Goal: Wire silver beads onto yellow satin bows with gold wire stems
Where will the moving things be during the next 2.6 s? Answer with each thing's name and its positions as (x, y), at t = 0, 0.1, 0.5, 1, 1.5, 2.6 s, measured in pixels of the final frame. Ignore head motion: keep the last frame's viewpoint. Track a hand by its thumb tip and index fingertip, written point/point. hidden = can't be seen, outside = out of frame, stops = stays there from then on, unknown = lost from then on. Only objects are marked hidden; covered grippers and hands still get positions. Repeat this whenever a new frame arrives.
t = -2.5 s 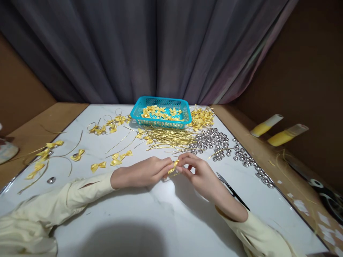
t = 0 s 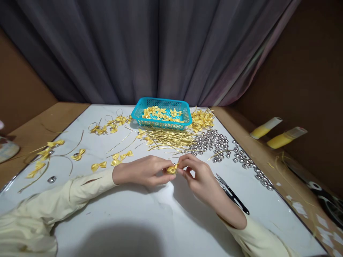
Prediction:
yellow satin bow with gold wire and silver bead: (172, 169) (172, 169) (175, 171) (173, 171) (173, 169) (172, 177)
left hand: (174, 176)/(164, 177) (173, 174)/(165, 177) (173, 173)/(162, 179) (172, 170)/(173, 181) (174, 176)/(174, 178) (173, 177)/(168, 183)
right hand: (183, 169)/(179, 174) (183, 170)/(179, 175) (184, 173)/(179, 178) (182, 171)/(180, 176) (180, 169)/(180, 176) (189, 181)/(181, 183)

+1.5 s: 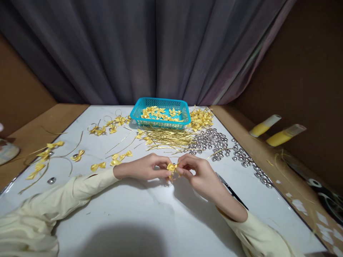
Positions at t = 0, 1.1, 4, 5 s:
yellow satin bow with gold wire and silver bead: (171, 168) (171, 176) (168, 157) (173, 167)
left hand: (172, 175)/(172, 177) (172, 176)/(168, 182) (168, 157)/(166, 165) (171, 164)/(170, 176)
right hand: (179, 168)/(179, 175) (188, 180)/(180, 182) (208, 221)/(210, 237) (184, 176)/(188, 197)

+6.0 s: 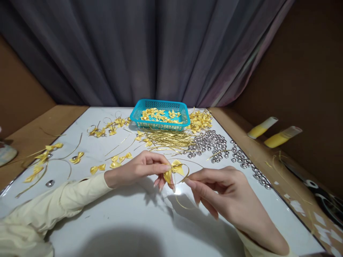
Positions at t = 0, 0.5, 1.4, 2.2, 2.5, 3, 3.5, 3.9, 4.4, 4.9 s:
yellow satin bow with gold wire and silver bead: (173, 170) (172, 169) (169, 174) (167, 179) (167, 180) (170, 180) (170, 179) (171, 167) (172, 170) (173, 166)
left hand: (171, 168)/(170, 178) (170, 167)/(169, 177) (165, 169)/(163, 181) (164, 176)/(160, 185) (166, 177)/(162, 188) (168, 175)/(164, 186) (169, 174)/(166, 185) (169, 168)/(169, 177) (168, 172)/(167, 182) (167, 175)/(169, 183)
right hand: (187, 180)/(184, 194) (186, 178)/(184, 194) (183, 179)/(181, 189) (197, 184)/(184, 193) (190, 182)/(181, 195) (182, 178)/(180, 192) (181, 178)/(181, 194) (185, 172)/(186, 171) (178, 173)/(183, 170) (176, 180)/(178, 188)

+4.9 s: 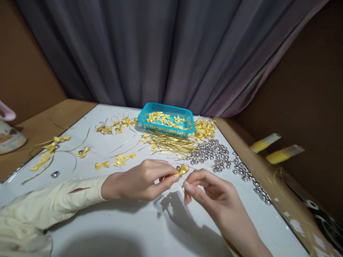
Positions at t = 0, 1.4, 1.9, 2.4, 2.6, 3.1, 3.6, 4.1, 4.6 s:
yellow satin bow with gold wire and silver bead: (182, 171) (180, 174) (182, 175) (182, 179) (181, 181) (180, 177) (181, 180) (181, 180) (178, 159)
thin sewing needle: hidden (196, 170) hidden hidden hidden (225, 192) (249, 136) hidden (257, 143)
left hand: (176, 178)/(176, 186) (178, 174)/(175, 184) (178, 177)/(176, 186) (179, 180)/(176, 189) (177, 181)/(177, 190) (175, 179)/(175, 188) (176, 183)/(175, 191) (175, 184)/(173, 193) (174, 159)/(175, 169)
right hand: (185, 184)/(186, 192) (204, 168)/(200, 172) (194, 172)/(193, 171) (184, 181)/(189, 191) (186, 181)/(193, 195) (225, 174)/(227, 186) (251, 143)/(246, 148) (330, 117)/(328, 131) unknown

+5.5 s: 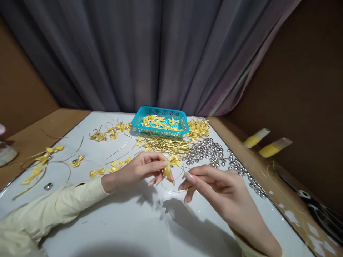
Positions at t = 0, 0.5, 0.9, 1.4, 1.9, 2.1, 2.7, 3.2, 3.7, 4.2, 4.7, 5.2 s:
yellow satin bow with gold wire and silver bead: (170, 166) (172, 169) (171, 170) (169, 175) (167, 179) (168, 181) (169, 186) stops
thin sewing needle: (182, 170) (180, 173) (180, 173) (177, 177) (176, 179) (175, 182) (178, 185) stops
left hand: (168, 162)/(167, 172) (169, 165)/(167, 176) (168, 165)/(166, 176) (165, 171)/(161, 180) (164, 175)/(161, 183) (167, 177)/(162, 186) (169, 182)/(163, 192) (170, 183)/(164, 193) stops
right hand: (187, 177)/(184, 189) (185, 179)/(183, 196) (185, 177)/(182, 194) (184, 182)/(183, 195) (181, 179)/(181, 195) (184, 181)/(183, 196) (197, 186)/(188, 202) (194, 187)/(187, 206) (191, 186)/(186, 205) (196, 186)/(191, 204) (188, 184)/(189, 203) (192, 187)/(189, 205)

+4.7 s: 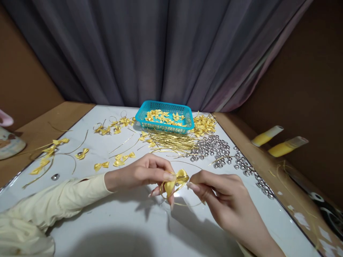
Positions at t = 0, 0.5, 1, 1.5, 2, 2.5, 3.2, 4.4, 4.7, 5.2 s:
yellow satin bow with gold wire and silver bead: (175, 181) (176, 183) (176, 185) (176, 184) (175, 183) (176, 186) (176, 185) (176, 183) (175, 183) (177, 169)
left hand: (176, 177)/(169, 187) (177, 180)/(170, 189) (176, 181)/(170, 190) (176, 180)/(171, 189) (175, 179)/(170, 190) (174, 181)/(169, 191) (176, 182)/(172, 192) (175, 179)/(172, 188) (173, 178)/(170, 187) (175, 166)/(172, 177)
right hand: (194, 182)/(195, 201) (198, 185)/(195, 204) (198, 184)/(196, 205) (194, 184)/(196, 205) (194, 183)/(198, 204) (213, 203)/(214, 207) (189, 183)/(191, 203) (181, 180)/(188, 194) (180, 181)/(184, 191) (188, 168)/(189, 168)

